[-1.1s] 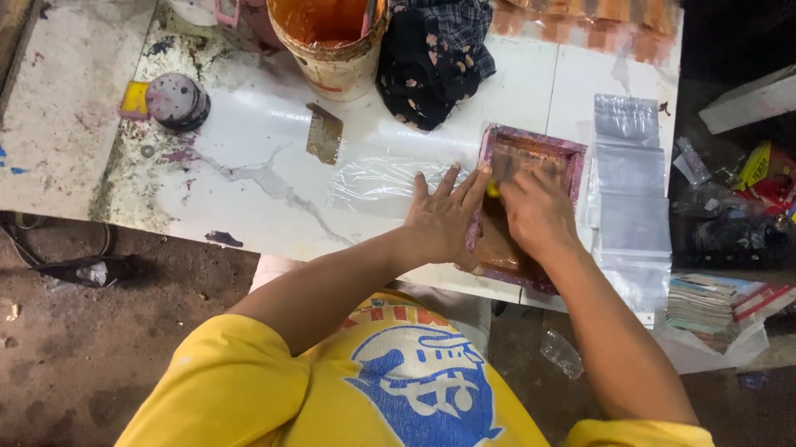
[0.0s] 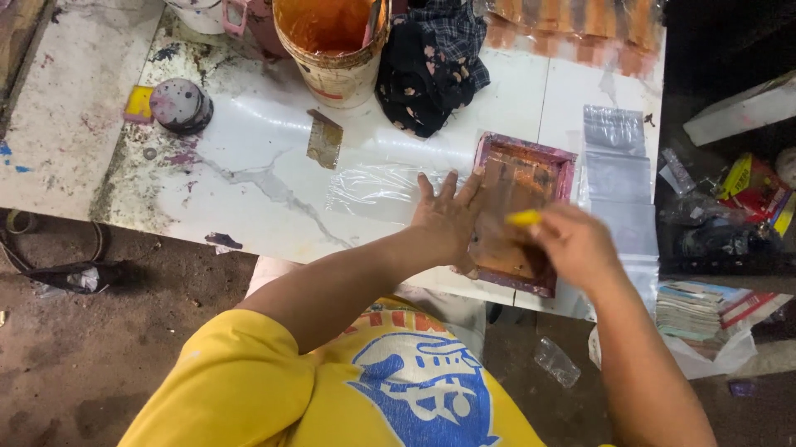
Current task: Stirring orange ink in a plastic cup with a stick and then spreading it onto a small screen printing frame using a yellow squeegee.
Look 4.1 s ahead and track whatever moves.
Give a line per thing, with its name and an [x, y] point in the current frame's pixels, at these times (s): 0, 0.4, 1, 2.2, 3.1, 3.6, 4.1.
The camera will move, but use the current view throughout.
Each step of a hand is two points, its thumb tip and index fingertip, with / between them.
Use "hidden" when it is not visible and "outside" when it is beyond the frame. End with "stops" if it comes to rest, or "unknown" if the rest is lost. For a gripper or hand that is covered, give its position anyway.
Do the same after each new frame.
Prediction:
yellow squeegee: [524, 219] [531, 166] [545, 164] [511, 219] [514, 236] [522, 174] [516, 171]
right hand: [531, 234]/[530, 222] [535, 178]/[538, 170] [551, 171]/[553, 168] [527, 230]/[518, 228] [523, 246]/[520, 237] [532, 182]/[531, 174] [532, 177]/[522, 163]

